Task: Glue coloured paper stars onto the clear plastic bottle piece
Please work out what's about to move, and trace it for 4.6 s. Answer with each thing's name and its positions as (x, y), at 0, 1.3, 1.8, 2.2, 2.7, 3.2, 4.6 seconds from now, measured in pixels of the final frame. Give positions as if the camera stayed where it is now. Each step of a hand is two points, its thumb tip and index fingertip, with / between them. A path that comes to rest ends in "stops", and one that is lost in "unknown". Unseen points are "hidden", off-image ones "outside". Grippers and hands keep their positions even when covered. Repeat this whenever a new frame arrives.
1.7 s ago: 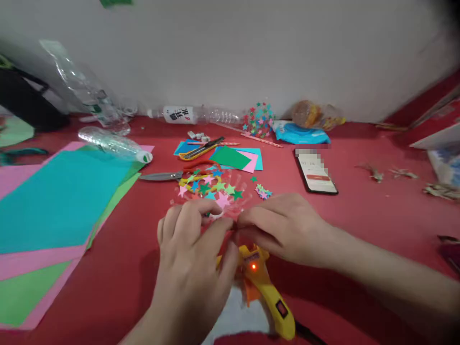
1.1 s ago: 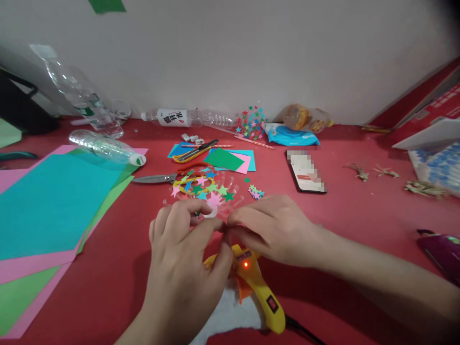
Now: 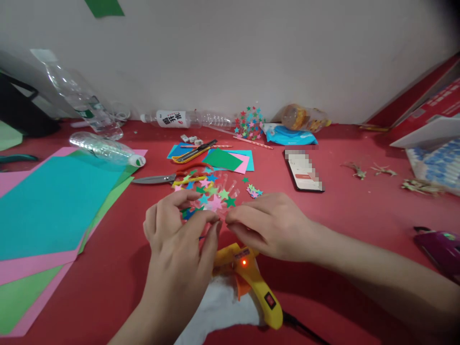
clear plastic bottle piece decorated with stars: (206, 197) (198, 203) (197, 202) (197, 202) (197, 203) (198, 202) (202, 203)
red paper star: (222, 219) (213, 226) hidden hidden hidden hidden hidden
left hand: (212, 223)/(216, 217) (183, 212)/(185, 196) (187, 221)/(186, 213) (191, 215)/(196, 191) (191, 213)/(199, 191) (195, 215)/(201, 193) (168, 196)/(175, 185)
right hand: (233, 221)/(234, 227) (225, 231)/(220, 228) (221, 234)/(214, 233) (208, 232)/(201, 233) (206, 229)/(201, 227) (209, 224)/(207, 228) (207, 229)/(200, 233)

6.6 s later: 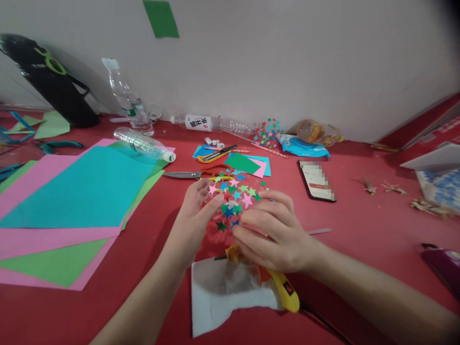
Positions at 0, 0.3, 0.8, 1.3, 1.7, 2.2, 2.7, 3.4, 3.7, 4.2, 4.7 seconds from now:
clear plastic bottle piece decorated with stars: (232, 199) (232, 200) (240, 201) (244, 191) (236, 188) (240, 188) (239, 188) (239, 188) (236, 186) stops
left hand: (223, 194)/(213, 180) (207, 191)/(208, 185) (233, 218)/(227, 194) (246, 213)/(235, 205) (240, 209)/(233, 207) (241, 208)/(232, 206) (243, 208)/(232, 205) (242, 209)/(234, 205) (241, 207)/(231, 197) (238, 212)/(227, 194) (237, 210)/(228, 196)
right hand: (241, 232)/(236, 237) (261, 195)/(257, 191) (257, 185)/(253, 185) (267, 171)/(258, 180) (279, 188)/(274, 188) (270, 196)/(266, 195) (271, 197)/(264, 197) (272, 195)/(268, 201) (269, 204)/(262, 198) (270, 209)/(263, 205) (274, 214)/(277, 219)

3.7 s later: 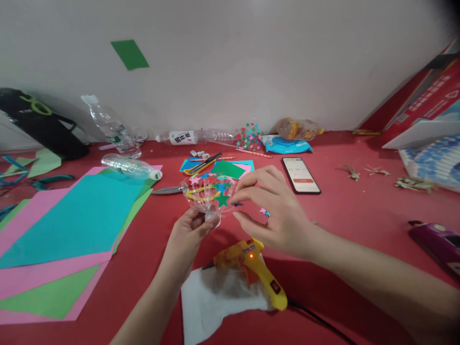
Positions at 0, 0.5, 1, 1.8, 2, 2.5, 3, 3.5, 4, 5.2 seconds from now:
right hand: (238, 210)/(231, 206) (239, 215)/(231, 212) (244, 219)/(245, 223) (237, 214)/(239, 215) (237, 220)/(232, 213) (241, 222)/(236, 219) (233, 219)/(227, 217) (229, 222)/(227, 214) (231, 216)/(233, 209) (229, 220)/(227, 211)

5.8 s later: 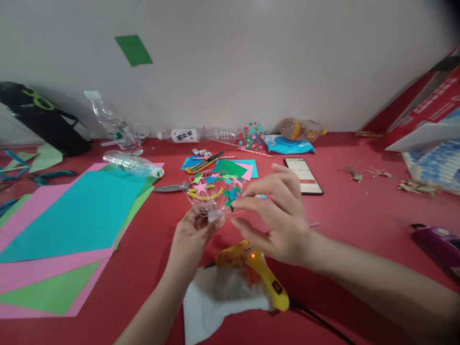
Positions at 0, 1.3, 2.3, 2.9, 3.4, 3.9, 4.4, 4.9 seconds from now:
clear plastic bottle piece decorated with stars: (214, 196) (213, 195) (216, 197) (213, 197) (214, 204) (212, 211) (215, 213) (215, 202)
left hand: (226, 218)/(215, 206) (224, 217)/(215, 206) (229, 223)/(217, 207) (227, 223)/(214, 207) (217, 222)/(212, 210) unknown
right hand: (238, 214)/(236, 208) (232, 219)/(231, 217) (240, 211)/(239, 213) (247, 217)/(243, 216) (235, 190)/(236, 179) (231, 197)/(231, 185) (233, 194)/(233, 184) (260, 184)/(258, 186)

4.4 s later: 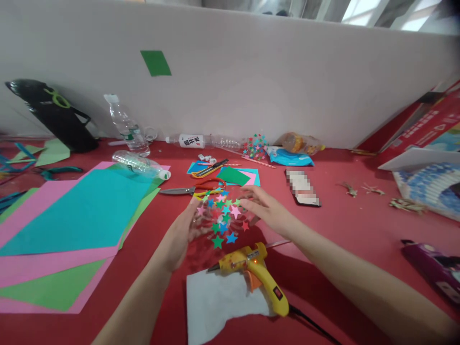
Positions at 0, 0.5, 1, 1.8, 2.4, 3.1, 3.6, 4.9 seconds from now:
clear plastic bottle piece decorated with stars: (221, 218) (226, 210) stops
yellow hot glue gun: (257, 268) (257, 268) (257, 268) (257, 268) (257, 268) (253, 256) (285, 205) (290, 239)
small light green paper star: hidden hidden hidden (249, 232) (239, 240) (198, 257) (214, 222) (224, 218)
left hand: (205, 201)/(210, 205) (203, 196)/(207, 204) (185, 194)/(192, 194) (250, 237)/(248, 245) (240, 240)/(234, 250) (200, 258)/(193, 264) (217, 224)/(210, 228) (223, 221)/(223, 222)
right hand: (241, 200)/(240, 190) (265, 193)/(262, 194) (276, 216)/(276, 222) (252, 232)/(255, 239) (249, 246)/(246, 244) (256, 265)/(258, 255) (286, 225)/(278, 223) (273, 249)/(265, 246)

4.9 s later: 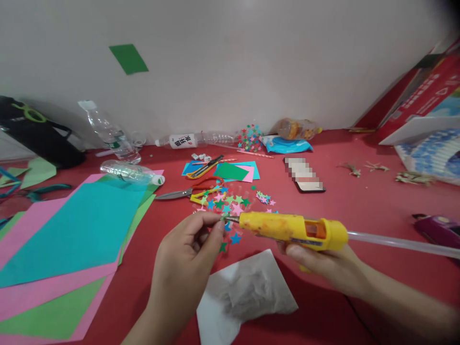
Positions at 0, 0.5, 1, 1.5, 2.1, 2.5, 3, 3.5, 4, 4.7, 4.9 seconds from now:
yellow hot glue gun: (298, 233) (299, 235) (298, 235) (297, 235) (297, 236) (296, 228) (257, 258) (271, 266) stops
small light green paper star: (224, 219) (223, 220) (224, 220) (224, 219) (222, 219) (201, 203) (219, 221) (246, 241) (249, 248) hidden hidden
left hand: (222, 223)/(223, 223) (219, 224)/(221, 225) (218, 224)/(222, 224) (219, 224)/(222, 224) (218, 224)/(221, 225) (196, 206)/(200, 208) (218, 223)/(217, 228) (251, 241)/(243, 252) (252, 246)/(252, 252) (235, 241)/(237, 230) (232, 238)/(237, 229)
right hand: (281, 247)/(271, 244) (278, 251)/(280, 256) (276, 250)/(278, 256) (276, 252)/(274, 250) (276, 254)/(274, 244) (282, 260)/(281, 261) (266, 275)/(287, 279) (263, 242)/(257, 244) (254, 244)/(255, 249) (257, 229)/(255, 239) (254, 230)/(253, 239)

